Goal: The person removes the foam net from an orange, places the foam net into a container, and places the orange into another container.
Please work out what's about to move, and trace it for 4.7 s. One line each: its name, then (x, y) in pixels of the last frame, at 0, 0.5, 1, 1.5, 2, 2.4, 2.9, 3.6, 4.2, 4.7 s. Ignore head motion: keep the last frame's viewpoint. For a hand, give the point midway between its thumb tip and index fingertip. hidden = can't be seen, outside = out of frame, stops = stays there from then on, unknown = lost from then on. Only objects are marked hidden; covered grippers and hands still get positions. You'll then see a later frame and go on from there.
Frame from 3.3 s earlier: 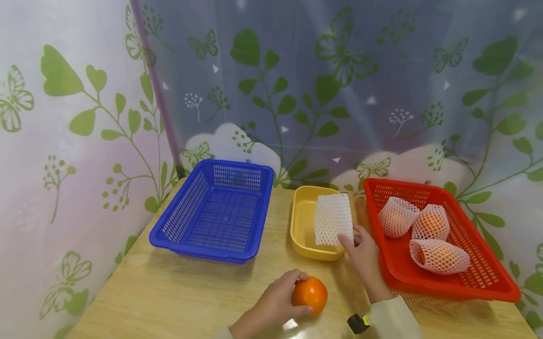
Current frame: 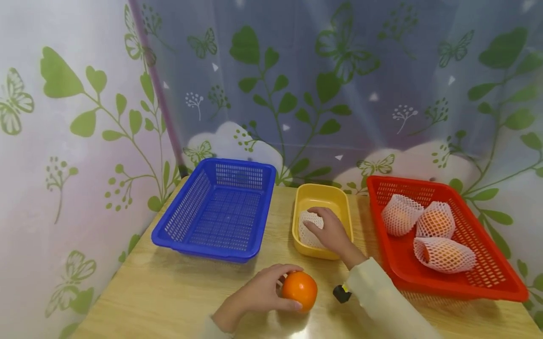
orange: (299, 292) (265, 276) (235, 248) (226, 227) (214, 218) (211, 221) (209, 223) (201, 226) stops
left hand: (300, 282) (265, 263) (235, 237) (227, 218) (215, 211) (216, 212) (214, 217) (208, 220) (212, 220) (213, 220)
right hand: (304, 214) (286, 215) (270, 216) (258, 228) (257, 231) unknown

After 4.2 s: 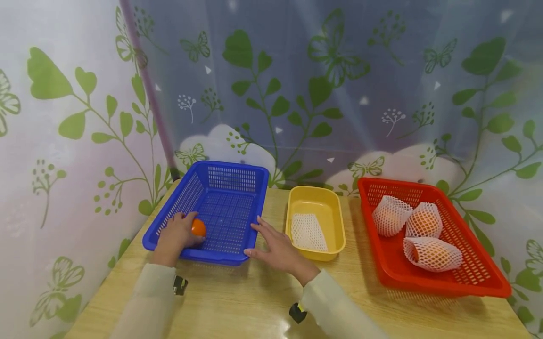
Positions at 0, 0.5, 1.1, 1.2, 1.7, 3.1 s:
left hand: (204, 223) (205, 223) (205, 218) (204, 215) (198, 205) (286, 211)

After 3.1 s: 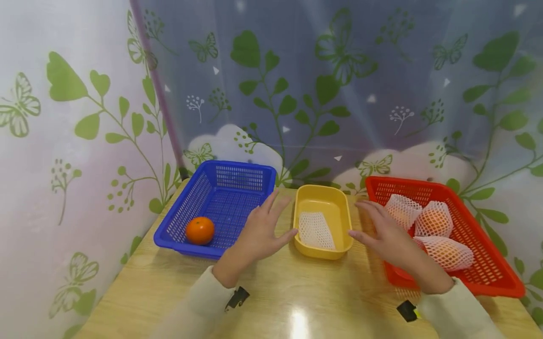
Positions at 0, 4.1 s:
left hand: (294, 209) (392, 258)
right hand: (347, 215) (421, 233)

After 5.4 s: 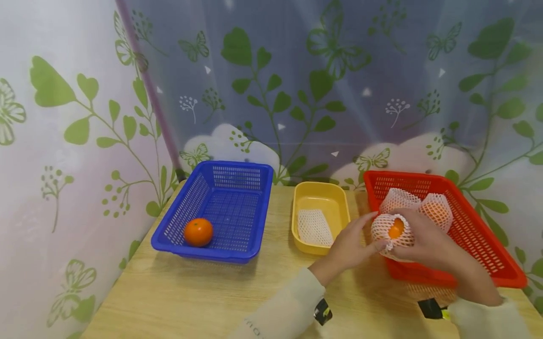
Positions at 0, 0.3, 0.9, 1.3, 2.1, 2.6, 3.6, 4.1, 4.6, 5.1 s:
orange: (393, 234) (372, 236) (334, 259) (323, 271) (309, 289) (312, 289) (312, 291) (313, 291) (314, 288) (315, 285)
white foam net: (391, 235) (370, 237) (332, 260) (322, 273) (308, 292) (311, 292) (312, 291) (313, 290) (313, 287) (315, 284)
left hand: (376, 223) (361, 225) (326, 251) (316, 261) (306, 281) (308, 280) (307, 278) (308, 274) (307, 272) (310, 268)
right hand: (381, 229) (361, 231) (328, 253) (317, 264) (306, 282) (309, 282) (314, 273) (314, 269) (310, 274) (312, 270)

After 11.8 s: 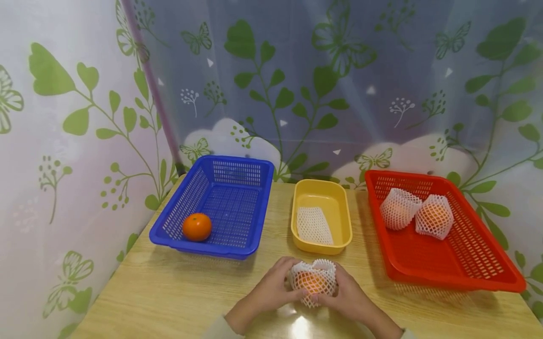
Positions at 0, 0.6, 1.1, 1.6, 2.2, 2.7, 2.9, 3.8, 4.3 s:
white foam net: (313, 282) (314, 280) (313, 279) (310, 276) (311, 273) stops

